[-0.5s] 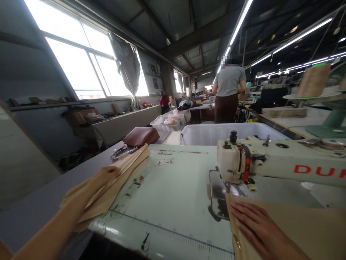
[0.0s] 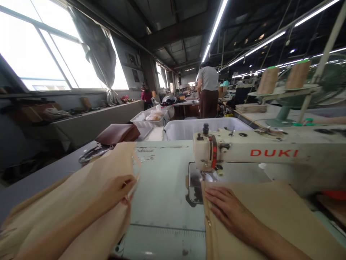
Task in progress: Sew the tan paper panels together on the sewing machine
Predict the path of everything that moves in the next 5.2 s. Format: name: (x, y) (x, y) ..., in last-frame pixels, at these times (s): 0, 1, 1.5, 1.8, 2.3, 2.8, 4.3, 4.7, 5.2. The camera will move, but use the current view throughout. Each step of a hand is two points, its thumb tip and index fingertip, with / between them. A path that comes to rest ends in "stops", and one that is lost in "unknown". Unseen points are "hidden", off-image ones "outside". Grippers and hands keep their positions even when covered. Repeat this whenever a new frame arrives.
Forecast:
tan panel with zipper: (262, 220) (262, 220) (262, 220) (262, 220) (283, 226) (288, 220) (272, 223) (278, 229) (289, 224)
tan panel with slot: hidden hidden (173, 223) (173, 223) (179, 205) (186, 208) (182, 211) (178, 212) (185, 208)
tan panel with slot: (86, 206) (160, 227) (119, 224) (123, 207) (129, 182) stops
left hand: (140, 180)/(133, 189) (159, 195)/(159, 183) (110, 189)/(110, 190) unknown
right hand: (212, 208)/(203, 195) (204, 219)/(204, 193) (207, 218)/(203, 194) (205, 218)/(204, 193) (214, 207)/(204, 193) (220, 220)/(206, 201) (216, 211)/(208, 197) (216, 213)/(208, 198) (218, 214)/(207, 196)

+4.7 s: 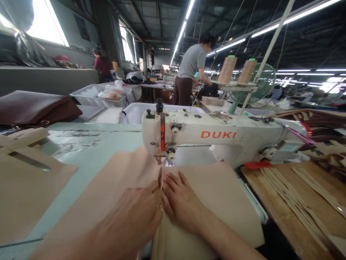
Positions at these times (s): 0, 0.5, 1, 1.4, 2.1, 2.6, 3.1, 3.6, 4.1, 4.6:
tan panel with zipper: (208, 208) (211, 204) (208, 206) (206, 204) (207, 202) (206, 198) (204, 187) (202, 190) (204, 197) (203, 197)
tan panel with slot: (114, 208) (125, 201) (117, 210) (116, 209) (122, 204) (115, 204) (125, 187) (123, 186) (119, 191) (105, 193)
left hand: (155, 205)/(161, 206) (151, 192)/(156, 171) (152, 196)/(159, 175) (153, 195)/(161, 175) (155, 198)/(162, 176) (153, 198)/(162, 177) (156, 193)/(161, 172) (152, 198)/(160, 176) (154, 204)/(159, 181) (108, 201)/(114, 181)
right hand: (163, 198)/(158, 184) (165, 198)/(157, 182) (168, 199)/(154, 183) (169, 198)/(156, 183) (165, 197)/(158, 182) (180, 177)/(167, 172) (167, 179)/(157, 170) (169, 178)/(160, 173) (168, 181)/(163, 174) (167, 180)/(163, 169)

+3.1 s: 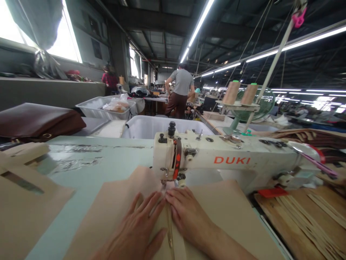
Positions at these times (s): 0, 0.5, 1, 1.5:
tan panel with zipper: (219, 222) (217, 228) (221, 238) (217, 235)
tan panel with slot: (127, 220) (125, 221) (121, 229) (101, 225)
left hand: (161, 228)/(167, 200) (157, 236)/(168, 207) (161, 245)/(167, 214) (104, 237)/(113, 209)
right hand: (174, 208)/(163, 196) (177, 208)/(166, 201) (176, 213)/(169, 202) (175, 210)/(169, 194)

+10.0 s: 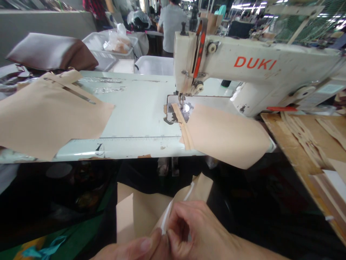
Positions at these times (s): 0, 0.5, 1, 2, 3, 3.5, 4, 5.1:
tan panel with zipper: (224, 134) (224, 134) (219, 139) (223, 123) (221, 125) (223, 123) (222, 123) (227, 128)
tan panel with slot: (154, 217) (162, 201) (140, 130) (137, 106) (135, 107) (135, 107) (136, 108) (160, 113)
right hand: (176, 233)/(176, 235) (203, 183)/(194, 182) (194, 113)/(191, 110) (191, 125)/(184, 114) (189, 119)/(180, 113) (190, 117)/(182, 111) (188, 117)/(180, 110) (188, 135)/(181, 116)

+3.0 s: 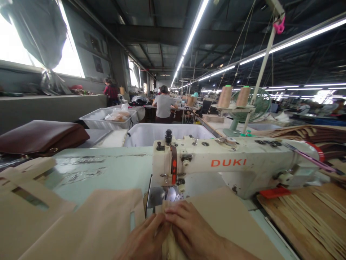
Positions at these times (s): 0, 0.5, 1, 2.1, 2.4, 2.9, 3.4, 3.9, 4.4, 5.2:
tan panel with zipper: (219, 228) (220, 226) (219, 228) (228, 233) (224, 226) (226, 242) (227, 248) (226, 243) (223, 231) (221, 215)
tan panel with slot: (97, 227) (97, 227) (96, 230) (133, 231) (132, 225) (124, 245) outside (126, 249) (127, 234) (132, 218)
left hand: (163, 236)/(173, 230) (161, 238)/(176, 230) (137, 226)/(147, 207) (160, 230)/(169, 213) (165, 206)/(169, 198) (160, 229)/(163, 206) (159, 234)/(166, 208) (159, 231)/(169, 209) (162, 235)/(169, 208) (161, 227)/(170, 202)
right hand: (174, 228)/(161, 218) (176, 223)/(165, 211) (173, 227)/(162, 212) outside/(164, 222) (176, 253)/(163, 219) (176, 250)/(163, 212) outside/(163, 211) (176, 247)/(165, 221) (175, 215)/(166, 204) (175, 208)/(168, 198)

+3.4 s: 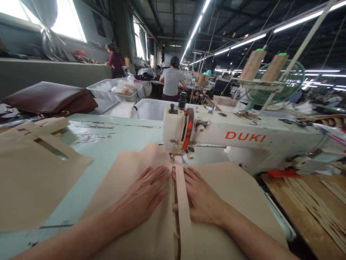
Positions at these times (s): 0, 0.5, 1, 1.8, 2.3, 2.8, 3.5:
tan panel with zipper: (226, 209) (226, 205) (224, 197) (223, 184) (235, 209) (252, 225) (240, 219)
tan panel with slot: (135, 204) (137, 196) (137, 186) (141, 174) (137, 217) (128, 243) (126, 238)
left hand: (165, 191)/(172, 173) (164, 188)/(175, 173) (167, 192)/(175, 173) (167, 186)/(176, 168) outside/(174, 210) outside (156, 242)/(166, 211)
right hand: (173, 211)/(170, 174) (180, 202)/(171, 181) (180, 179)/(172, 170) (180, 174)/(174, 165) (206, 202)/(197, 196) outside (197, 234)/(186, 227)

